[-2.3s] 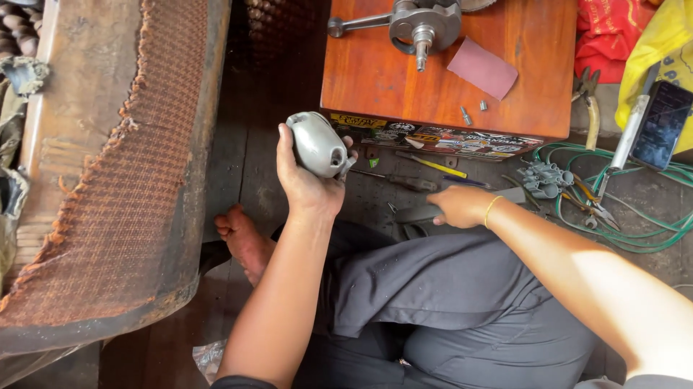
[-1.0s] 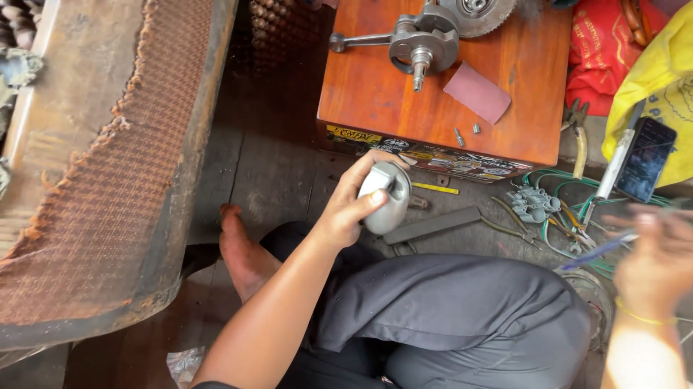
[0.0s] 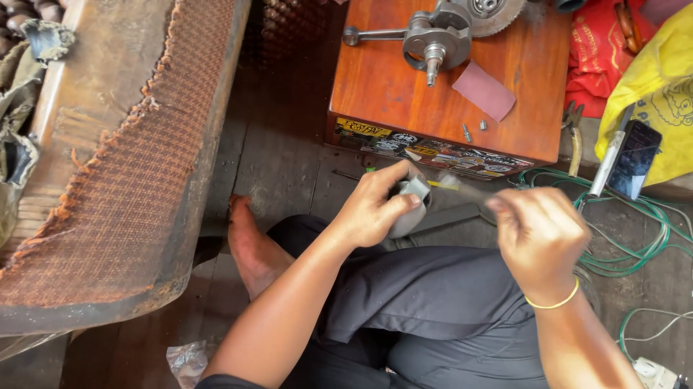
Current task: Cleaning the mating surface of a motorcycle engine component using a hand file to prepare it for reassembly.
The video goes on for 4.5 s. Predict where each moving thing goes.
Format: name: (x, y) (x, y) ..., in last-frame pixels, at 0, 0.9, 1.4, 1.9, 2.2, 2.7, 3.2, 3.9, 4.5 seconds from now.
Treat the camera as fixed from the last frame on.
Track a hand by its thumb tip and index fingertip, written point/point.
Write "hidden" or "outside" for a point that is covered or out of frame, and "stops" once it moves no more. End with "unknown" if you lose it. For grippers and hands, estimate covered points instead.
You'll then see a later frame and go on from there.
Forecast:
silver metal engine cover: (409, 205) (410, 206) (407, 202) (411, 204) (408, 203) (412, 204) (400, 207) (407, 245) (409, 251)
metal hand tool with dark blue handle: (479, 196) (488, 198) (485, 193) (454, 214) (504, 176) (452, 215) (472, 188) (459, 226) (475, 228)
left hand: (411, 205)/(419, 190) (411, 204)/(420, 188) (417, 195)/(420, 186) (417, 204)/(419, 188) (405, 201)/(414, 185) (418, 208)/(422, 188) (399, 198)/(421, 189) (414, 230)/(432, 236) (424, 241)/(443, 237)
right hand: (493, 201)/(498, 199) (497, 203)/(498, 209) (476, 195)/(503, 200) (462, 215)/(462, 231) (504, 184)/(516, 184) (464, 214)/(464, 239) (478, 195)/(486, 195) (464, 216)/(481, 208) (484, 198)/(497, 209)

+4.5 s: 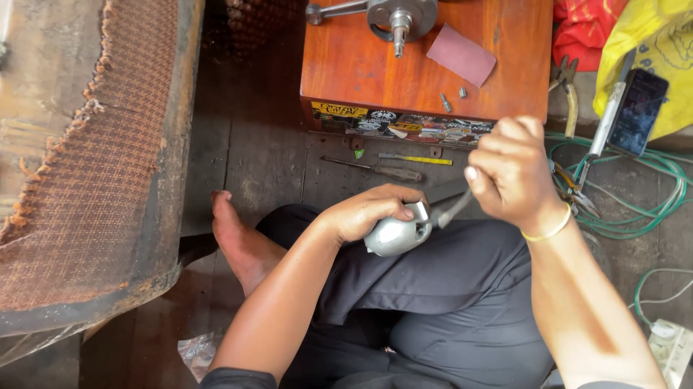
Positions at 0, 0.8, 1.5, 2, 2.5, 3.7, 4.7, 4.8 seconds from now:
silver metal engine cover: (397, 231) (360, 160) (368, 162) (379, 170) (375, 165) (347, 144) (349, 147) (342, 146)
metal hand tool with dark blue handle: (463, 201) (456, 159) (416, 187) (417, 190) (440, 162) (404, 170) (395, 181) (398, 180)
left hand: (411, 219)/(432, 213) (336, 128)/(357, 138) (346, 124)/(363, 135) (373, 133)/(379, 144) (358, 126)/(374, 141) (317, 120)/(326, 112) (320, 118)/(329, 113) (313, 118)/(323, 112)
right hand: (464, 169)/(482, 179) (460, 160)/(449, 178) (421, 189)/(438, 180) (422, 192)/(440, 193) (443, 171)/(440, 162) (409, 185)/(399, 163) (401, 192)/(395, 173) (410, 195)/(403, 178)

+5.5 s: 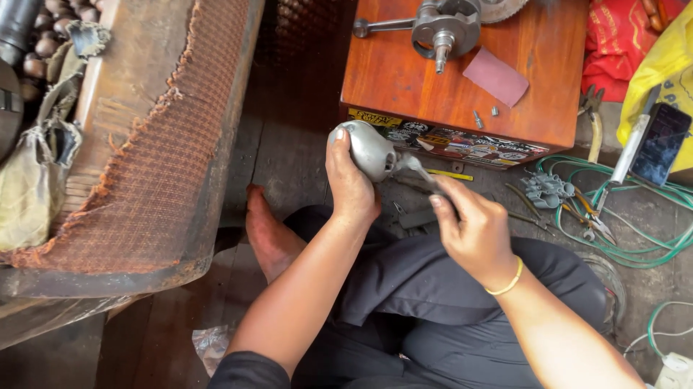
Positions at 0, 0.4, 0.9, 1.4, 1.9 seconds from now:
metal hand tool with dark blue handle: (431, 182) (405, 188) (412, 182) (425, 186) (456, 185)
left hand: (340, 123)/(346, 117) (337, 127)/(347, 122) (339, 124)/(351, 120) (340, 120)/(350, 119) (333, 131)/(370, 100)
right hand: (437, 198)/(432, 178) (411, 206)/(409, 194) (415, 202)/(413, 188) (432, 205)/(428, 188) (456, 199)/(455, 179)

